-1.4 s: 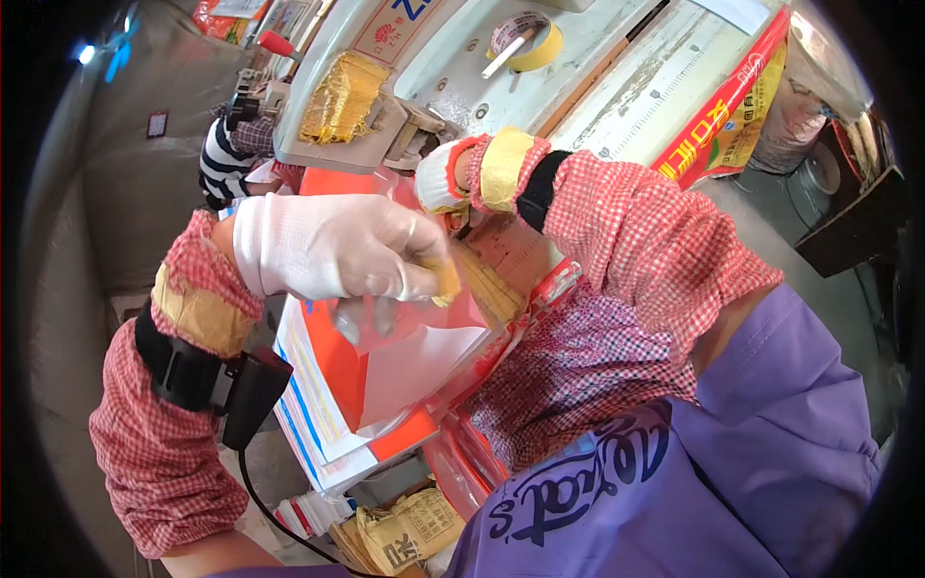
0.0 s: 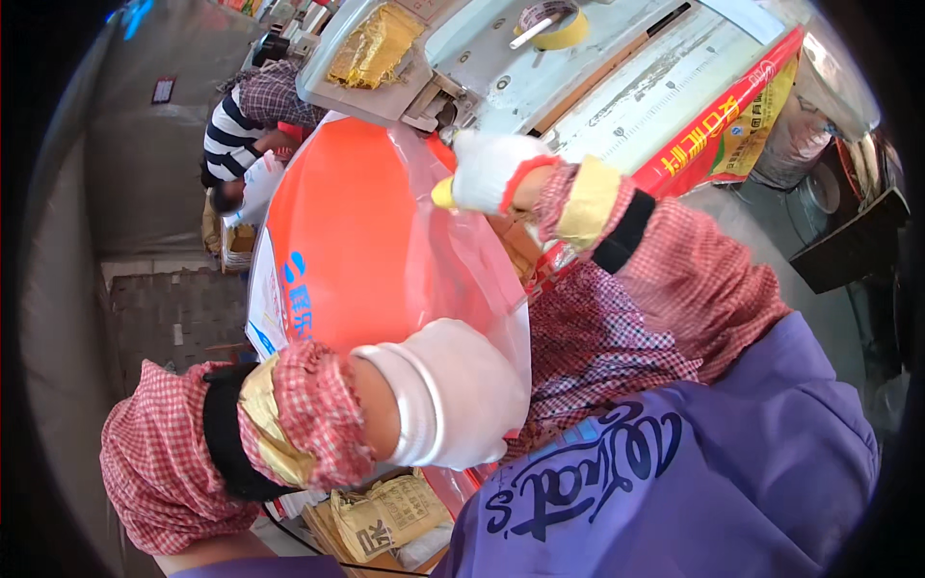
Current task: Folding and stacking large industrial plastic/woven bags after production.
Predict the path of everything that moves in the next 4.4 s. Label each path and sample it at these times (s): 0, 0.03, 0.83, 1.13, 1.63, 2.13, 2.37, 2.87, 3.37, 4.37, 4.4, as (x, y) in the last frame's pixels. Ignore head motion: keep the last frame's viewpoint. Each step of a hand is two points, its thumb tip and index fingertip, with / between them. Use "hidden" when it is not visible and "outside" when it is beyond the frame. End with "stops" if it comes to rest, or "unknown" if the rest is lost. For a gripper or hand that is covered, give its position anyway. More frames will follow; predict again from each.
orange and white woven bag with clear liner: (361, 253) (361, 254) (368, 251) (344, 211) (363, 250) (358, 195) (373, 266) (326, 258) (361, 191) (282, 198) (274, 205)
left hand: (492, 448)/(462, 417) (495, 449)/(466, 417) (488, 448)/(486, 434) (454, 420)/(428, 392) (540, 435)/(520, 423) (353, 339)/(331, 323) (546, 413)/(534, 414) (387, 289)/(400, 265) (478, 355)/(464, 337) (406, 156)/(404, 155) (399, 161)/(397, 159)
right hand: (448, 195)/(469, 181) (448, 208)/(478, 191) (488, 214)/(493, 206) (477, 201)/(480, 197) (469, 179)/(468, 176) (513, 185)/(510, 183) (482, 206)/(474, 206) (435, 267)/(419, 267) (517, 219)/(492, 222) (448, 195)/(439, 175) (441, 205)/(432, 170)

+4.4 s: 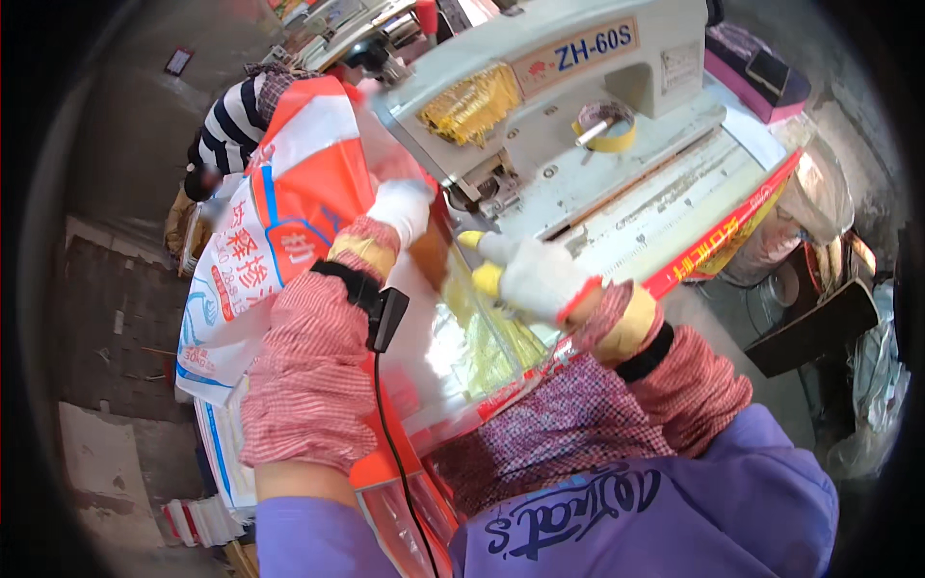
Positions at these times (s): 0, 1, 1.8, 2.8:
orange and white woven bag with clear liner: (289, 220) (300, 276) (305, 450) (349, 438)
left hand: (431, 215)/(428, 212) (290, 361)/(281, 343) (279, 443)/(279, 442) (357, 534)/(368, 512)
right hand: (487, 273)/(479, 236) (504, 283)/(491, 269) (322, 460)/(264, 423) (451, 326)/(439, 294)

